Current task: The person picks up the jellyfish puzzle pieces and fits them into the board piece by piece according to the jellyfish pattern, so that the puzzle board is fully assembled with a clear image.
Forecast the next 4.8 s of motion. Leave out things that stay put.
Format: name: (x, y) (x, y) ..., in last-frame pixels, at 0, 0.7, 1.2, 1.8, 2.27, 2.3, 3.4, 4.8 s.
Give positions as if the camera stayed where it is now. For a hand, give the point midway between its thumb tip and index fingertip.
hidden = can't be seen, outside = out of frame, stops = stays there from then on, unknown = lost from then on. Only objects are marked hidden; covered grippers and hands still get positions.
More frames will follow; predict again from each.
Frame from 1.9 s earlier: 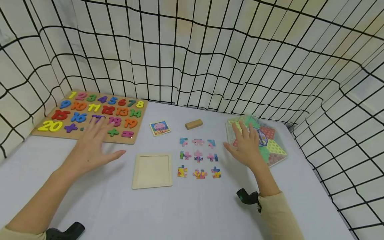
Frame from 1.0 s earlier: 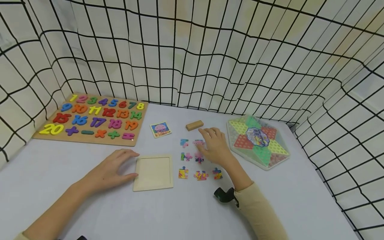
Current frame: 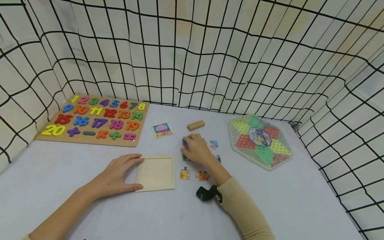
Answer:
blue corner puzzle piece with pink lower-right patch: (184, 143) (184, 143) (184, 143) (184, 142) (176, 144) (174, 145) (147, 159) (146, 163)
right hand: (175, 143) (177, 143) (177, 143) (177, 140) (169, 141) (168, 141) (142, 155) (142, 158)

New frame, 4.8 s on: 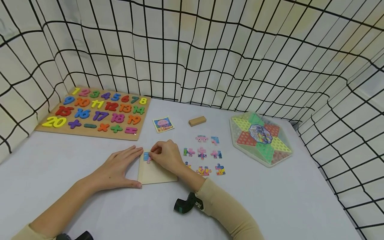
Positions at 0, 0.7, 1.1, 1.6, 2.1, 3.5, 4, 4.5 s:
right hand: (144, 152) (143, 154) (144, 152) (142, 152) (154, 145) (193, 137) (194, 138) (192, 133)

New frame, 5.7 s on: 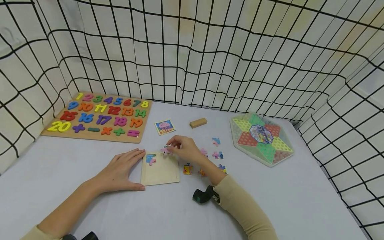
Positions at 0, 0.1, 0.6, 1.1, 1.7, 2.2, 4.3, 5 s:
pink puzzle piece with jellyfish eyes: (166, 151) (163, 152) (158, 157) stops
right hand: (161, 147) (159, 149) (154, 154) (153, 154) (154, 155) (154, 154) (213, 142) (210, 141)

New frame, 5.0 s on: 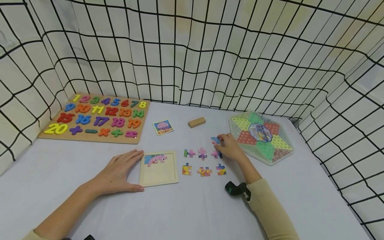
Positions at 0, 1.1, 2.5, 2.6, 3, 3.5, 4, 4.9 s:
blue corner puzzle piece with pink lower-left patch: (215, 141) (217, 140) (182, 146) (179, 147) (171, 153) (168, 157) stops
right hand: (209, 141) (212, 138) (176, 143) (174, 145) (166, 150) (163, 153) stops

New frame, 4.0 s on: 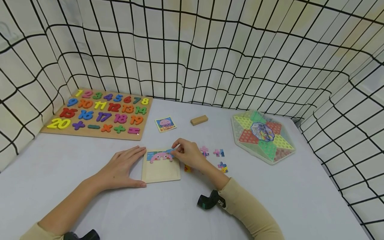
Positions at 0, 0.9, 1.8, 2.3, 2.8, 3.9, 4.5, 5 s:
green and pink edge puzzle piece: (190, 152) (190, 152) (190, 152) (190, 152) (193, 151) (189, 148) (180, 151) (169, 155)
right hand: (165, 150) (166, 150) (171, 146) (179, 147) (184, 150) (183, 145) (174, 146) (165, 150)

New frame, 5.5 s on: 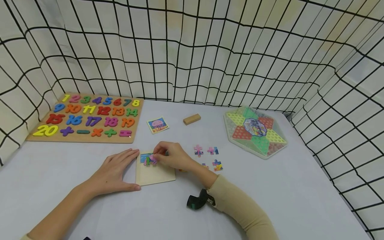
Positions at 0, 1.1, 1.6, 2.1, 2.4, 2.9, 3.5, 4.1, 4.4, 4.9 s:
green and pink edge puzzle piece: (151, 160) (146, 166) stops
right hand: (147, 155) (142, 160) (141, 163) (141, 164) (141, 165) (148, 163) (182, 150) (192, 149) stops

